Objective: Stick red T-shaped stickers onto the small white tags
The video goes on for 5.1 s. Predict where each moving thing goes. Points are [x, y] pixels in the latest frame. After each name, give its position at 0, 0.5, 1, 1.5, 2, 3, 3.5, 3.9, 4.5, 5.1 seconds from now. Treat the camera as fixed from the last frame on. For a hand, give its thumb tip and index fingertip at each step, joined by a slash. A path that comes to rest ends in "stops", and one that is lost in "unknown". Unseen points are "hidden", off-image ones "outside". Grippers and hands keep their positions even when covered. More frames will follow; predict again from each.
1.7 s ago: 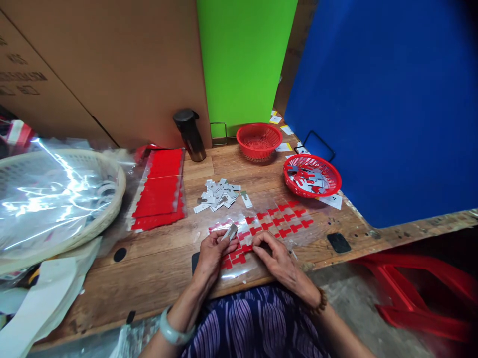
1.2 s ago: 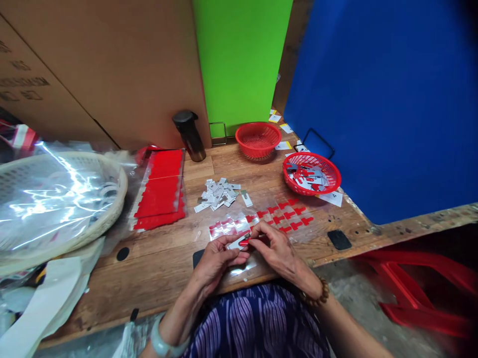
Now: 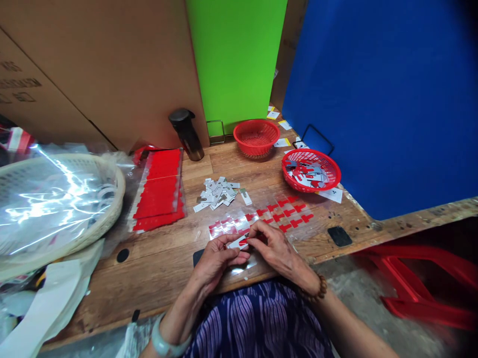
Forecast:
small white tag: [238, 243] [237, 241] [236, 239] [235, 241] [235, 241] [233, 240] [234, 243] [233, 246] [243, 252] hidden
red T-shaped sticker: [243, 243] [243, 241] [242, 240] [242, 241] [242, 242] [239, 239] [240, 245] [239, 247] [250, 253] hidden
left hand: [245, 251]/[243, 237] [244, 244]/[242, 236] [243, 241]/[239, 235] [241, 243]/[239, 237] [242, 244]/[239, 238] [240, 242]/[237, 235] [242, 245]/[239, 239] [242, 246]/[240, 241] [245, 250]/[246, 245] [234, 241]/[235, 239]
right hand: [253, 240]/[252, 242] [251, 239]/[251, 242] [251, 242]/[251, 245] [253, 237]/[250, 240] [253, 236]/[251, 239] [249, 235]/[247, 234] [245, 235]/[245, 241] [243, 239]/[245, 244] [251, 248]/[255, 248] [301, 166]/[300, 166]

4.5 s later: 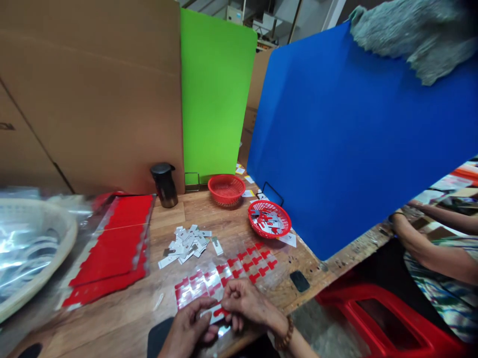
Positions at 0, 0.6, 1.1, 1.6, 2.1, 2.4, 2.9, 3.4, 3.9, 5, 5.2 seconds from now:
small white tag: hidden hidden hidden [202, 233] [190, 272] [189, 291] [202, 306] [191, 294] [175, 283] [178, 277] [178, 276]
left hand: [214, 308]/[216, 304] [203, 299]/[204, 298] [203, 299]/[203, 297] [204, 298]/[203, 298] [190, 276]/[195, 269] [194, 284]/[198, 288] [204, 296]/[209, 309] [193, 294]/[190, 296] [177, 283]/[175, 283] [180, 276]/[176, 276] [180, 275]/[177, 276]
right hand: [221, 306]/[225, 305] [262, 216]/[262, 215] [245, 216]/[241, 217] [209, 235]/[206, 235] [198, 277]/[192, 283] [199, 280]/[199, 279] [209, 290]/[204, 288] [215, 273]/[212, 269] [202, 271]/[201, 272] [201, 278]/[199, 283] [200, 281]/[199, 286]

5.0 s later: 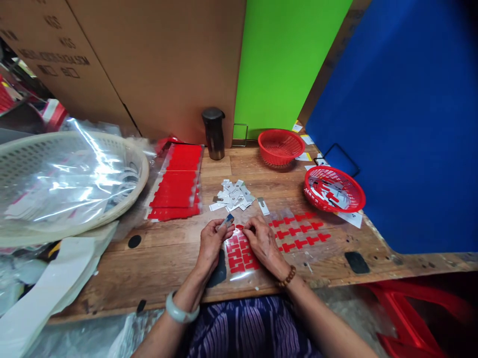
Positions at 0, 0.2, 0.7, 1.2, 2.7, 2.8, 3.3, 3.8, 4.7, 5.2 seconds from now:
small white tag: [227, 223] [228, 222] [237, 237] [246, 248] [245, 247] stops
red T-shaped sticker: [240, 228] [240, 225] [250, 232] [252, 249] stops
left hand: [229, 223]/[226, 222] [230, 222]/[226, 222] [239, 244]/[238, 232] [249, 257]/[249, 242] [255, 251]/[249, 244] [254, 251]/[249, 243] [254, 249]/[249, 241] [254, 251]/[248, 242] [251, 251]/[247, 243] [249, 250]/[247, 242]
right hand: [248, 230]/[246, 233] [247, 232]/[247, 236] [255, 238]/[258, 238] [261, 247]/[264, 250] [261, 249]/[260, 251] [261, 248]/[260, 251] [262, 248]/[263, 254] [263, 244]/[262, 248] [260, 244]/[259, 247] [258, 242]/[257, 240]

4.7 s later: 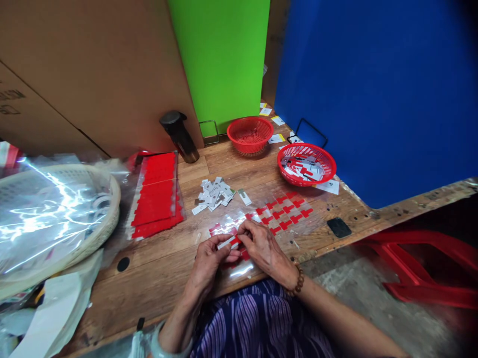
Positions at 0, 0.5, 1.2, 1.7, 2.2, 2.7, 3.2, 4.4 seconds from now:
small white tag: [226, 243] [227, 240] [230, 244] [227, 243] [238, 242] [290, 154] hidden hidden
red T-shaped sticker: [234, 241] [235, 239] [237, 243] [234, 242] [244, 241] hidden hidden hidden
small white tag: [244, 197] [244, 197] [244, 197] [244, 197] [244, 197] [244, 197] [242, 195] [238, 237]
right hand: [242, 235]/[241, 238] [241, 234]/[239, 232] [239, 234]/[240, 240] [237, 239]/[239, 239] [243, 233]/[248, 238] [275, 180]/[272, 174] [247, 198]/[246, 195] [241, 236]/[238, 226]

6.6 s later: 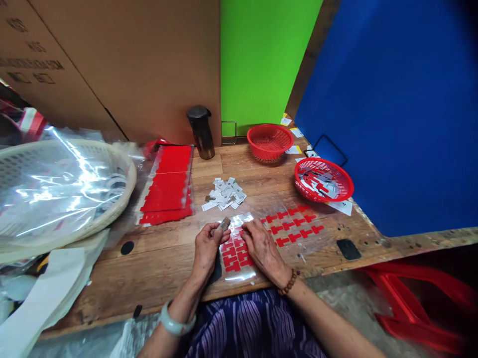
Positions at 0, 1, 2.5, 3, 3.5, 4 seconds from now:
small white tag: [223, 226] [223, 228] [245, 245] [244, 245] stops
left hand: [226, 226]/[222, 226] [228, 229]/[223, 224] [252, 252]/[247, 239] [251, 250]/[246, 239] stops
right hand: [248, 233]/[242, 234] [248, 241]/[249, 243] [259, 244]/[258, 248] [257, 244]/[257, 247] [255, 246]/[255, 250] [258, 242]/[255, 245]

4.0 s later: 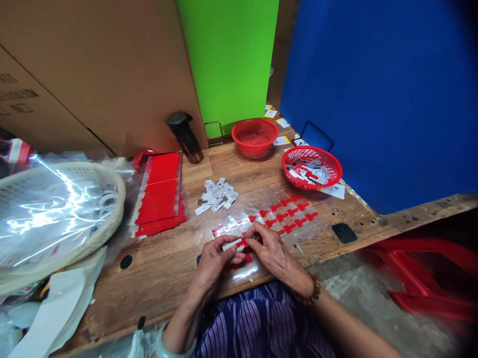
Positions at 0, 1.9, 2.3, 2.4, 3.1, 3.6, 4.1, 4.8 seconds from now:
small white tag: hidden hidden hidden hidden [226, 186] [238, 229] [244, 241] [244, 247]
left hand: [242, 246]/[237, 239] [248, 246]/[244, 241] [236, 238]/[232, 234] [236, 238]/[233, 234] [237, 237]/[234, 235] [240, 232]/[240, 231] [241, 238]/[237, 241] [244, 246]/[242, 250]
right hand: [250, 239]/[247, 242] [244, 244]/[248, 247] [290, 187]/[291, 185] [270, 188]/[272, 187] [231, 192]/[230, 190] [238, 243]/[235, 232] [249, 246]/[246, 233] [249, 247]/[244, 238]

